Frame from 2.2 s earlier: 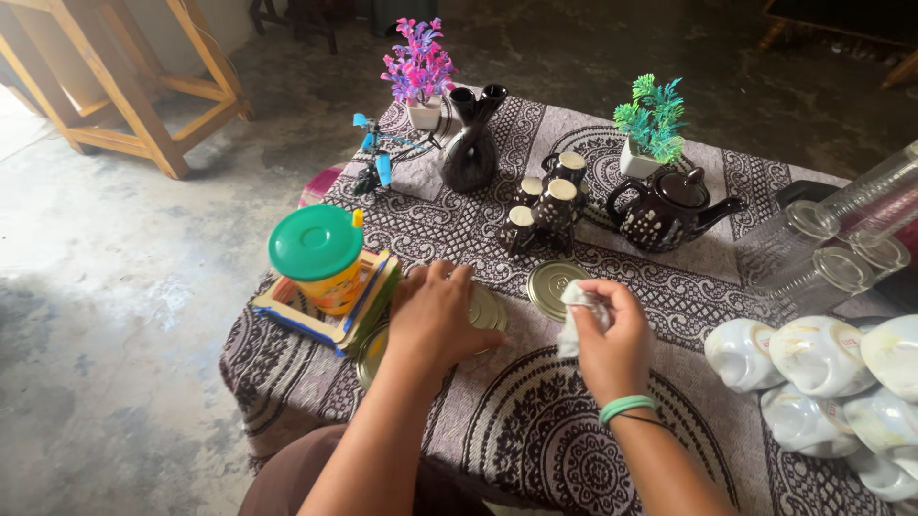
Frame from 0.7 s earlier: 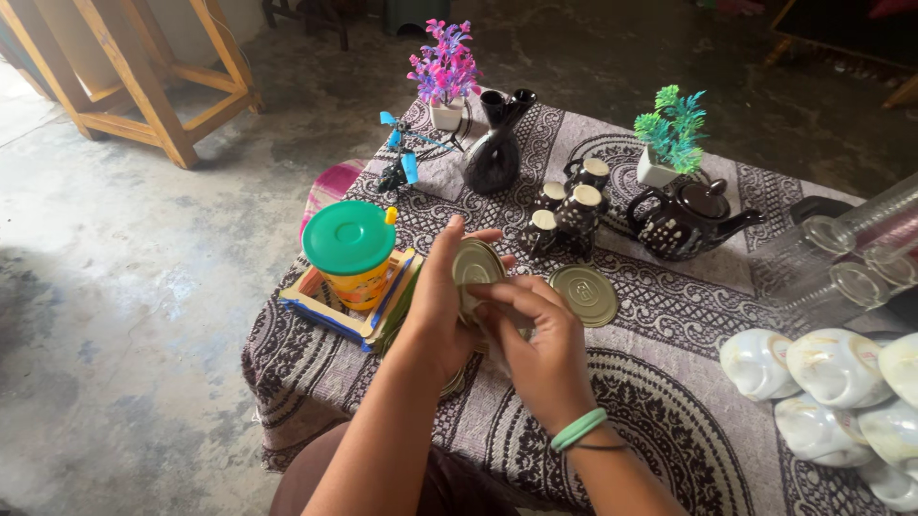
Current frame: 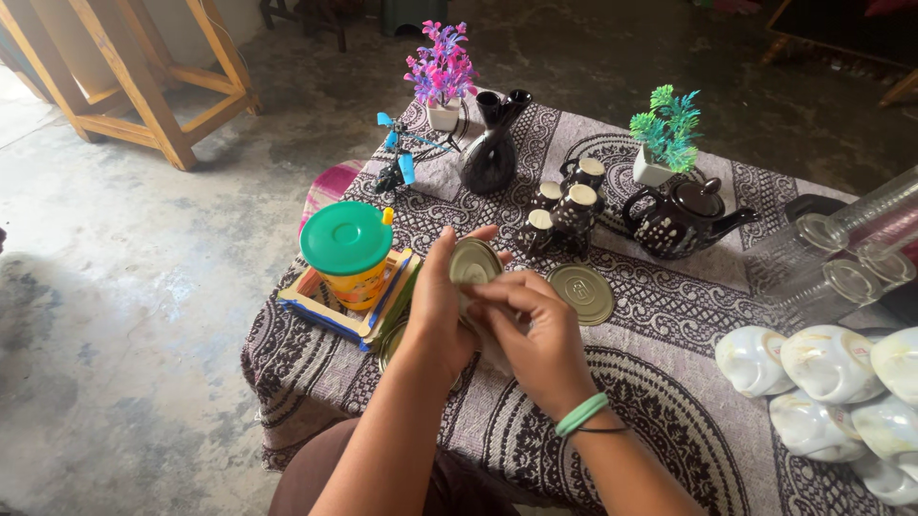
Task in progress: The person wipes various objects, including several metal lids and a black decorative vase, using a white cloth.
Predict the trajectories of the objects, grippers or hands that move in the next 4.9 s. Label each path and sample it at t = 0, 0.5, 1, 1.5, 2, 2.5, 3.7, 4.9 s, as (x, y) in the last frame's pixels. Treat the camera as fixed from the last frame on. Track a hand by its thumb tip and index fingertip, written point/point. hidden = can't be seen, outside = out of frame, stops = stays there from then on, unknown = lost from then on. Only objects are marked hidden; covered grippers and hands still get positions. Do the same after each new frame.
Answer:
white cloth: (488, 330) (492, 304) (514, 292) (498, 323) (515, 306) (499, 288) (468, 234) (526, 260)
round gold metal lid: (475, 275) (489, 274) (499, 294) (476, 281) (480, 264) (484, 265) (469, 273) (491, 268)
left hand: (445, 235)/(494, 231) (470, 237)/(516, 234) (483, 239)/(527, 242) (444, 228)/(499, 235) (435, 209)/(470, 213) (458, 212)/(498, 210) (444, 222)/(483, 219) (463, 217)/(490, 229)
right hand: (481, 309)/(466, 290) (492, 277)/(486, 260) (519, 269)/(512, 255) (486, 336)/(477, 303) (529, 283)/(518, 265) (492, 294)/(484, 272) (485, 255)/(469, 237) (528, 245)/(528, 229)

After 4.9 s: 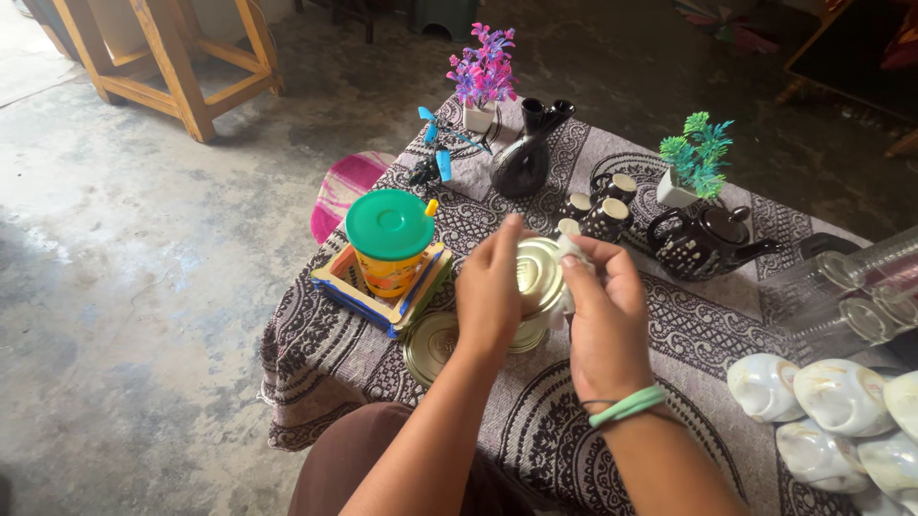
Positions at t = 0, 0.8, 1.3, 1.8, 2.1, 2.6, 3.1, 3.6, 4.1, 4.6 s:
white cloth: (569, 272) (541, 332) (625, 354) (676, 363) (724, 342) (717, 346) (710, 349) (702, 353) (624, 372) (601, 390)
round gold metal lid: (532, 277) (533, 296) (583, 300) (648, 311) (684, 317) (693, 334) (693, 327) (683, 334) stops
left hand: (512, 224)/(532, 240) (520, 235)/(551, 256) (605, 305)/(549, 262) (659, 356)/(630, 266) (702, 358)/(670, 275) (695, 358)/(685, 294) (687, 356)/(681, 308) (662, 340)/(668, 286) (548, 362)/(541, 287) (539, 361)/(528, 300)
right hand: (574, 258)/(573, 243) (547, 292)/(534, 268) (624, 323)/(618, 314) (676, 334)/(675, 323) (706, 345)/(716, 322) (697, 372)/(694, 336) (694, 372)/(692, 332) (697, 380)/(704, 328) (631, 381)/(626, 365) (597, 403)/(588, 375)

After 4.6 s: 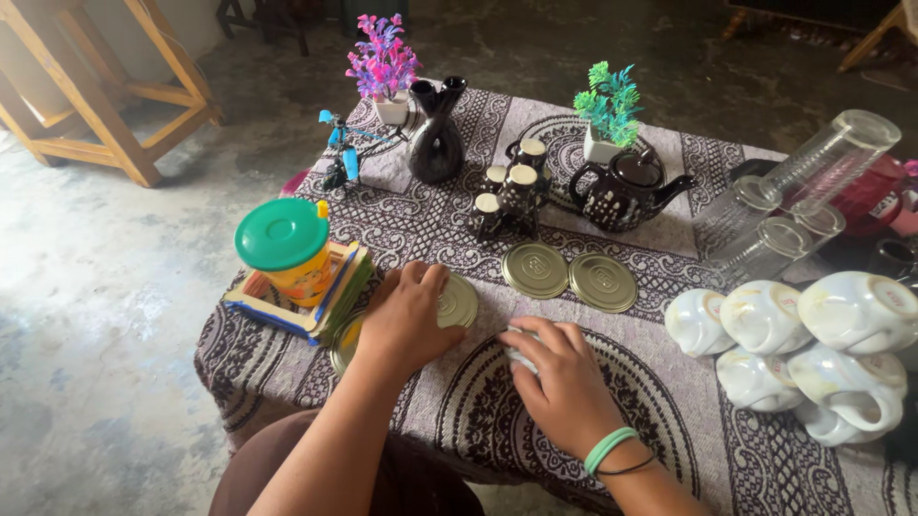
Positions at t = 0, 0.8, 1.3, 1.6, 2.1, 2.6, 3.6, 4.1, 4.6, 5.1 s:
white cloth: (521, 353) (529, 353) (530, 351) (532, 334) (488, 309) (517, 314) (475, 323) (504, 303) (497, 315) (473, 319)
round gold metal lid: (448, 301) (459, 320) (464, 319) (479, 298) (475, 315) (500, 328) (466, 301) (486, 316) (477, 313) (458, 296)
left hand: (461, 336)/(442, 277) (476, 331)/(452, 283) (483, 356)/(464, 292) (508, 321)/(479, 267) (468, 268)/(506, 264) (498, 279)/(538, 276) (444, 260)/(492, 263) (473, 266)/(524, 273) (466, 262)/(510, 270) (438, 252)/(481, 254)
right hand: (517, 366)/(507, 340) (532, 354)/(514, 344) (534, 355)/(512, 344) (516, 330)/(507, 326) (493, 323)/(482, 286) (525, 310)/(521, 296) (483, 340)/(470, 324) (504, 319)/(494, 274) (503, 324)/(497, 304) (474, 357)/(459, 296)

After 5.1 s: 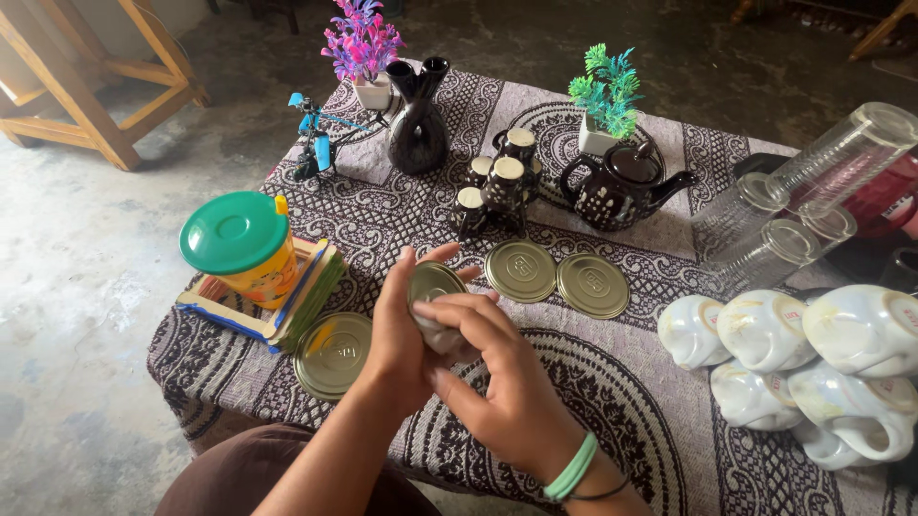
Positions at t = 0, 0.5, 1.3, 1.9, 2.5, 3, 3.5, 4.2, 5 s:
white cloth: (439, 333) (506, 287) (450, 322) (442, 356) (470, 349) (484, 347) (497, 326) (504, 314) (487, 330)
round gold metal lid: (436, 297) (465, 299) (459, 292) (451, 291) (454, 300) (467, 309) (487, 336) (475, 302) (480, 331)
left hand: (405, 253)/(456, 254) (423, 253)/(463, 271) (425, 255)/(474, 261) (410, 248)/(469, 246) (424, 251)/(470, 245) (443, 254)/(502, 255) (487, 288)/(516, 282) (479, 272)/(474, 267) (467, 264)/(529, 276)
right hand: (438, 376)/(423, 306) (497, 310)/(495, 286) (448, 332)/(439, 300) (448, 340)/(439, 316) (482, 328)/(471, 306) (493, 318)/(487, 307) (503, 303)/(501, 288) (527, 295)/(512, 280) (501, 306)/(499, 294)

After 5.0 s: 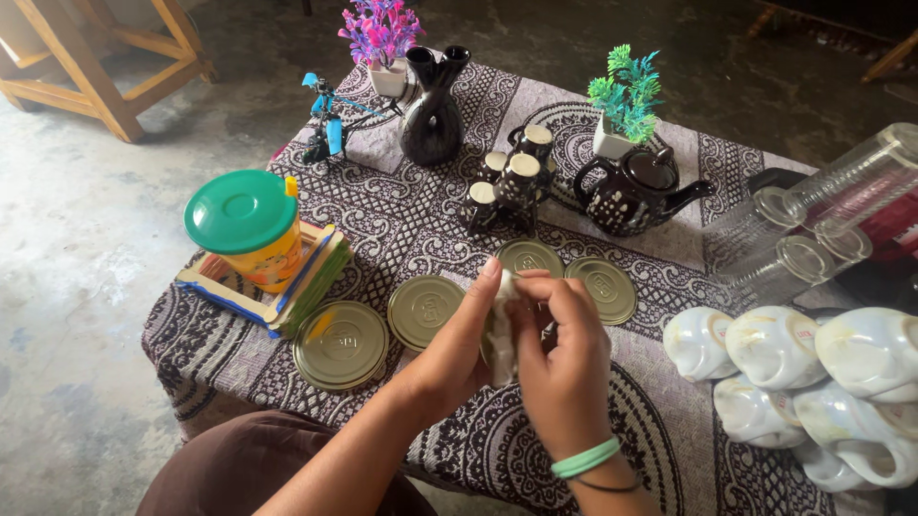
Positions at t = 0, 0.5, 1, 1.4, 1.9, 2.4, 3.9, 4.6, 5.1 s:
white cloth: (503, 330) (493, 349) (514, 367) (518, 358) (522, 363) (522, 364) (529, 289) (492, 310) (478, 312)
round gold metal lid: (493, 330) (497, 313) (507, 273) (540, 263) (546, 269) (543, 277) (539, 270) stops
round gold metal lid: (427, 311) (427, 311) (427, 311) (427, 311) (427, 311) (427, 311) (449, 309) (503, 289) (483, 285)
left hand: (487, 261)/(547, 277) (479, 266)/(534, 292) (547, 310)/(501, 235) (569, 309)/(536, 236) (570, 317)/(538, 242) (567, 316)/(545, 239) (456, 351)/(443, 280) (484, 264)/(527, 279) (447, 246)/(507, 251)
right hand: (520, 306)/(518, 293) (503, 316)/(505, 301) (535, 330)/(539, 320) (545, 347)/(558, 344) (549, 350)/(559, 351) (547, 352)/(558, 351) (539, 325)/(547, 297) (496, 318)/(497, 294) (482, 340)/(479, 301)

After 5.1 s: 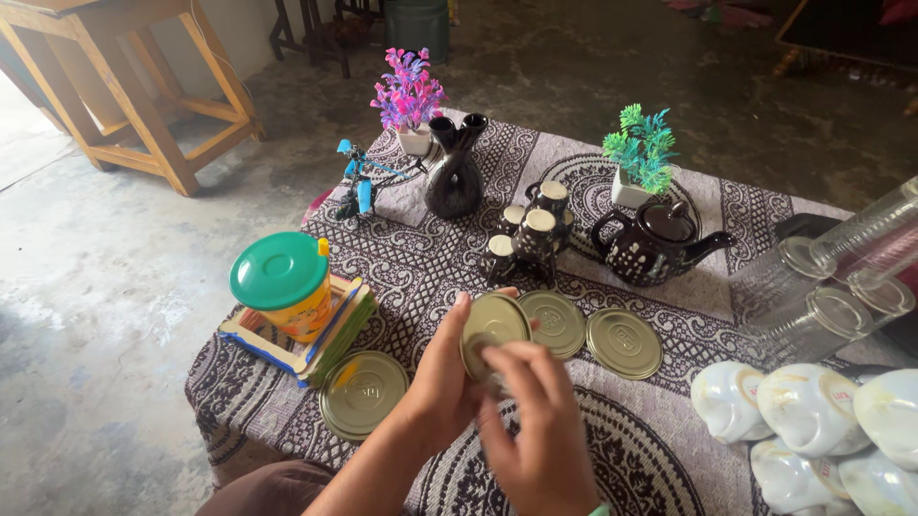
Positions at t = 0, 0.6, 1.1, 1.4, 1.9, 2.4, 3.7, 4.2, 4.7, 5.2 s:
white cloth: (491, 363) (492, 355) (492, 357) (490, 340) (591, 341) (529, 325) (503, 342) (553, 330) (519, 371) (551, 344)
round gold metal lid: (495, 337) (492, 335) (483, 339) (488, 342) (532, 340) (511, 326) (508, 319) (532, 356) (515, 331) (532, 340)
left hand: (462, 298)/(520, 300) (463, 297)/(520, 298) (457, 302)/(506, 299) (462, 301)/(503, 310) (494, 305)/(537, 317) (474, 303)/(518, 288) (463, 296)/(519, 296) (505, 320)/(555, 331) (474, 306)/(523, 302) (492, 310)/(540, 308)
right hand: (495, 391)/(492, 352) (498, 388)/(496, 368) (510, 377)/(507, 350) (491, 389)/(479, 344) (564, 336)/(571, 311) (528, 374)/(524, 311) (504, 378)/(498, 336) (553, 348)/(551, 314) (515, 383)/(511, 345) (550, 357)/(552, 327)

